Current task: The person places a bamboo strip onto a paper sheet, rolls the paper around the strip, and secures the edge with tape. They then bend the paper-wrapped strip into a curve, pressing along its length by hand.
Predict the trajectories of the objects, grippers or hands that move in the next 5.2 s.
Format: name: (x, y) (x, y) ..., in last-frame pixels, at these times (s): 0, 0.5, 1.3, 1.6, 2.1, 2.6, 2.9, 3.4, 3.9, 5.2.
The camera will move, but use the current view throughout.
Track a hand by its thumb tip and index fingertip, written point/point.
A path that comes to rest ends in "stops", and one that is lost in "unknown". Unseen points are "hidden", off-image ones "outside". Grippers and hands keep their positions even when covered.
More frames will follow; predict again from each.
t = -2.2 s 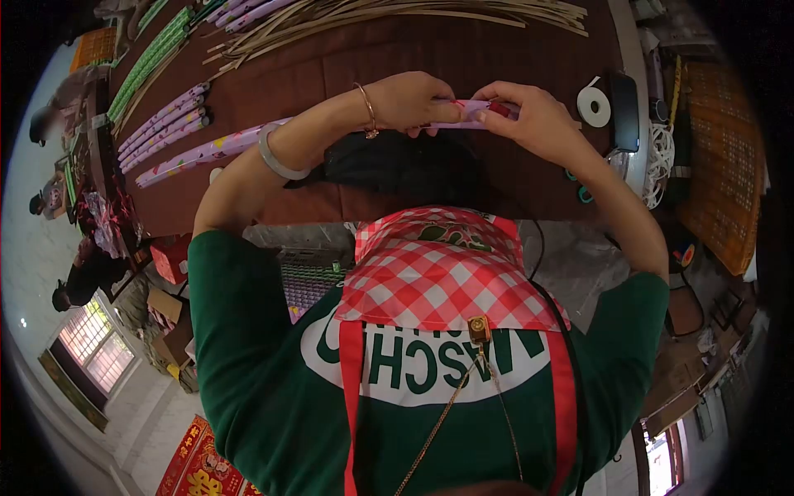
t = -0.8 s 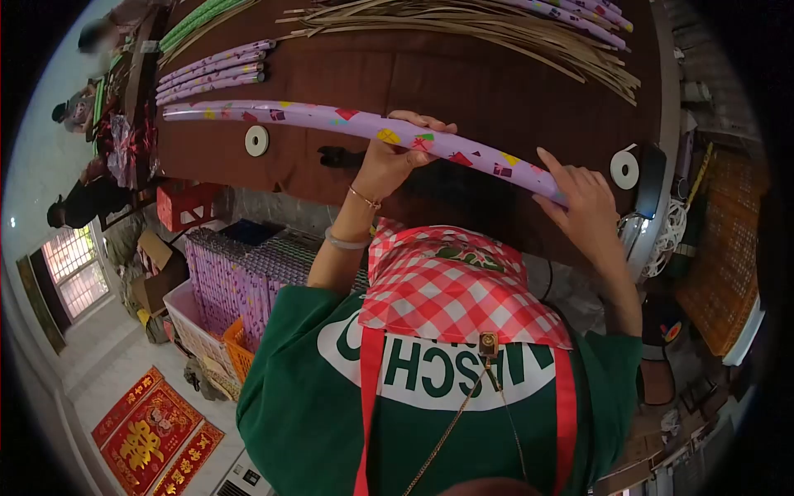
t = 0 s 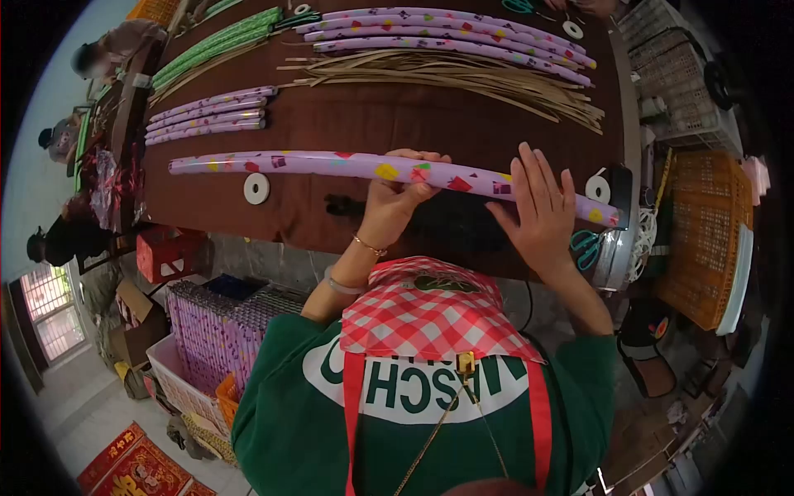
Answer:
purple patterned paper-wrapped strip: (403, 170) (333, 183) (334, 187) (342, 189) (312, 186) (327, 177) (336, 188) (339, 191) (340, 191) (347, 190)
left hand: (429, 186)/(418, 154) (408, 206)/(404, 186) (399, 206)/(390, 175) (431, 222)/(430, 193) (449, 250)/(448, 214) (308, 176)/(306, 166) (313, 180)/(312, 170) (317, 180)/(315, 171) (319, 180)/(319, 172) (327, 181)/(320, 173)
right hand: (503, 200)/(516, 164) (388, 211)/(375, 167) (396, 209)/(406, 153) (351, 216)/(320, 166) (321, 211)/(283, 169) (360, 199)/(329, 160) (361, 208)/(337, 164) (349, 196)/(347, 179) (349, 208)/(348, 172) (343, 205)/(344, 168)

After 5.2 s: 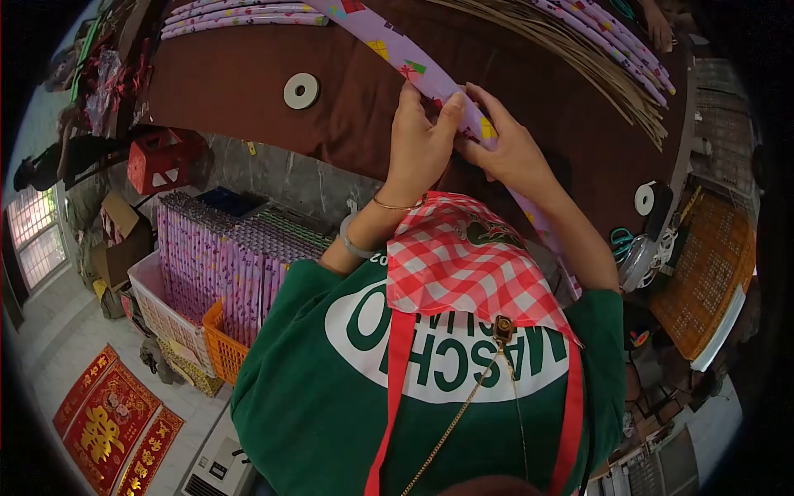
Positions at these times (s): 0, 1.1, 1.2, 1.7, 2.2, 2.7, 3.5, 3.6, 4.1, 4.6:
purple patterned paper-wrapped strip: (474, 119) (485, 131) (482, 142) (437, 141) (437, 144) (428, 139) (430, 146) (432, 148) (440, 144) (442, 154)
left hand: (458, 100)/(443, 88) (461, 120)/(446, 77) (412, 113)/(402, 54) (408, 140)/(407, 80) (413, 124)/(410, 132) (415, 119)/(414, 137) (394, 111)/(394, 127) (397, 113)/(397, 127) (437, 142)/(426, 140) (447, 171)/(443, 157)
right hand: (465, 134)/(467, 92) (495, 174)/(490, 114) (492, 191)/(484, 147) (445, 144)/(429, 156) (436, 158)/(434, 156) (431, 149)/(436, 163) (439, 160)/(440, 175) (441, 162)/(442, 176) (447, 175)/(443, 177) (452, 185)/(448, 179)

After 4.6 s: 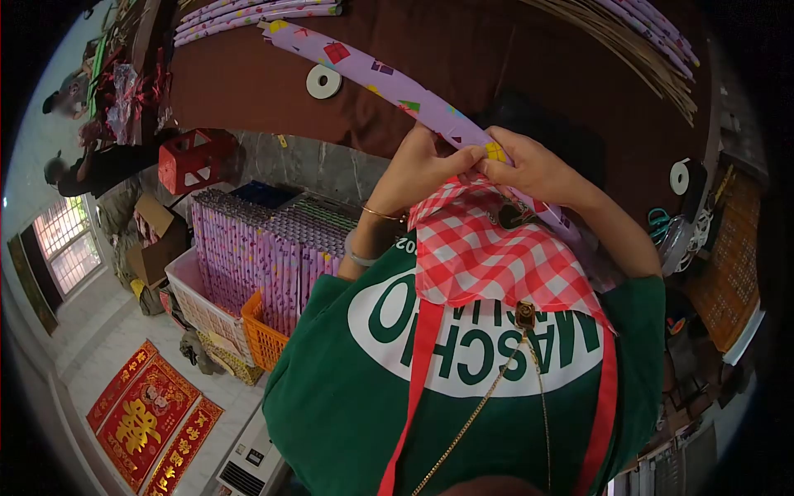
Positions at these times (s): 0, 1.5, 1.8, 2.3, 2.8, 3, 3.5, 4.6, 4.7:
purple patterned paper-wrapped strip: (469, 134) (468, 121) (473, 130) (478, 131) (500, 136) (509, 133) (525, 128) (506, 129) (504, 129)
left hand: (475, 151)/(471, 136) (286, 460)/outside (307, 452)/outside (358, 430)/(546, 361) (316, 13)/(333, 15) (281, 20)/(344, 4) (401, 58)/(434, 39) (375, 62)/(404, 43) (396, 58)/(411, 44)
right hand: (481, 165)/(478, 159) (502, 163)/(491, 157) (489, 166)/(481, 157) (490, 155)/(484, 151) (529, 179)/(526, 164) (545, 183)/(541, 168) (531, 162)/(528, 147) (514, 164)/(505, 153) (515, 166)/(506, 151)

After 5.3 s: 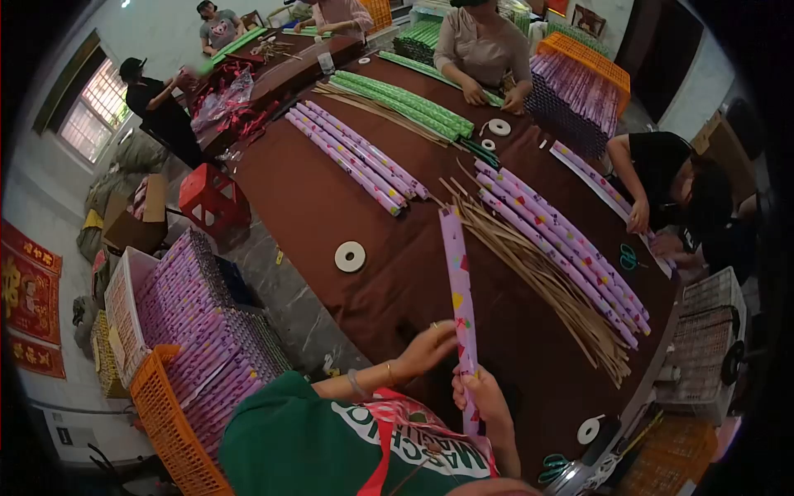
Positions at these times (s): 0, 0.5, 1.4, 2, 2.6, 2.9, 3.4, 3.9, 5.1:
purple patterned paper-wrapped strip: (468, 350) (488, 370) (398, 317) (336, 278) (334, 280) (325, 289) (335, 286) (325, 279) (371, 285)
left hand: (454, 350)/(463, 332) (475, 407)/(503, 388) (400, 298)/(398, 297) (334, 252)/(340, 266) (321, 259)/(330, 265) (306, 262)/(317, 263) (316, 245)/(328, 259) (309, 247)/(325, 265) (349, 262)/(358, 276)
right hand: (463, 378)/(457, 372) (483, 395)/(476, 389) (399, 342)/(400, 338) (341, 296)/(338, 304) (343, 303)/(343, 304) (336, 314)/(334, 306) (345, 283)/(335, 293) (325, 275)/(320, 290) (364, 285)/(366, 298)

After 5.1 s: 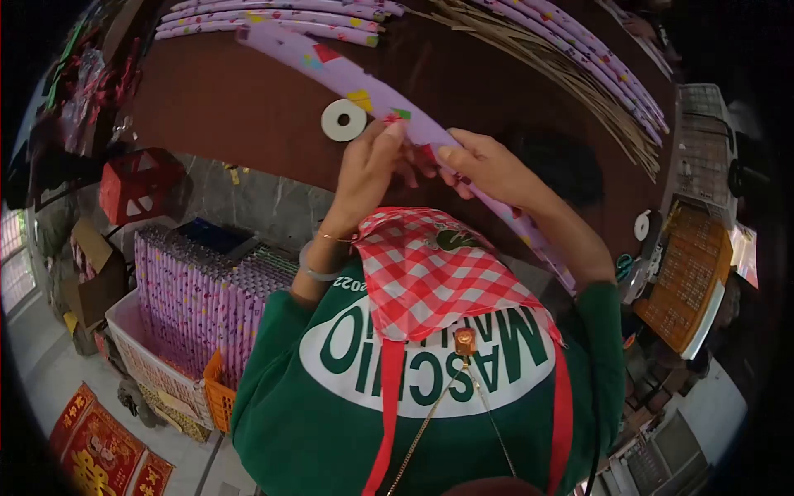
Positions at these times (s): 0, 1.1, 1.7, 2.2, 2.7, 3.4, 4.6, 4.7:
purple patterned paper-wrapped strip: (444, 146) (433, 149) (439, 158) (447, 169) (496, 215) (503, 157) (486, 162) (484, 163)
left hand: (394, 128)/(412, 141) (421, 137)/(415, 143) (418, 134)/(414, 146) (422, 134)/(423, 156) (475, 168)/(464, 169) (508, 154)/(504, 148) (487, 172)/(485, 162) (484, 171)/(481, 160)
right hand: (435, 151)/(439, 167) (437, 151)/(430, 169) (445, 170)/(437, 180) (453, 185)/(442, 189) (477, 170)/(462, 194) (517, 157)/(496, 152) (505, 164)/(484, 153) (503, 164)/(483, 153)

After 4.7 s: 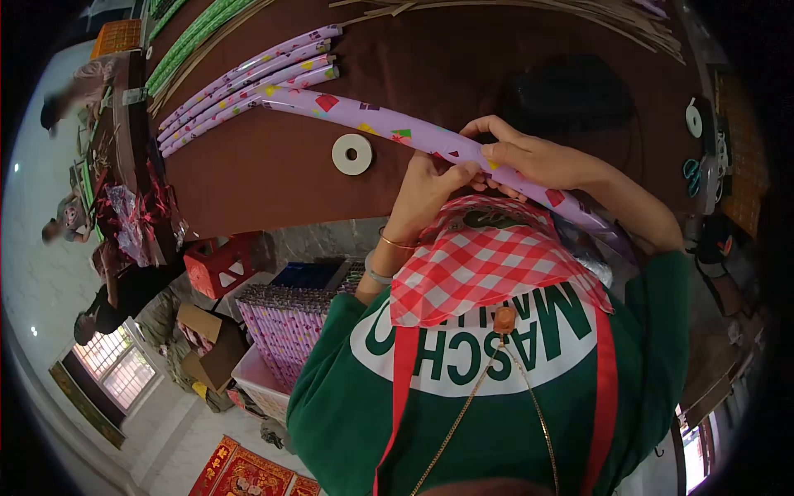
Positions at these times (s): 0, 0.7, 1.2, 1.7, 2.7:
purple patterned paper-wrapped strip: (469, 153) (454, 149) (448, 156) stops
left hand: (471, 162)/(468, 149) (447, 157)/(452, 151) (428, 146)/(442, 165) (423, 147)/(444, 168) (404, 141)/(432, 163)
right hand: (485, 148)/(467, 140) (469, 156)/(464, 166) (454, 164)/(478, 180) (451, 167)/(483, 186) (444, 164)/(465, 186)

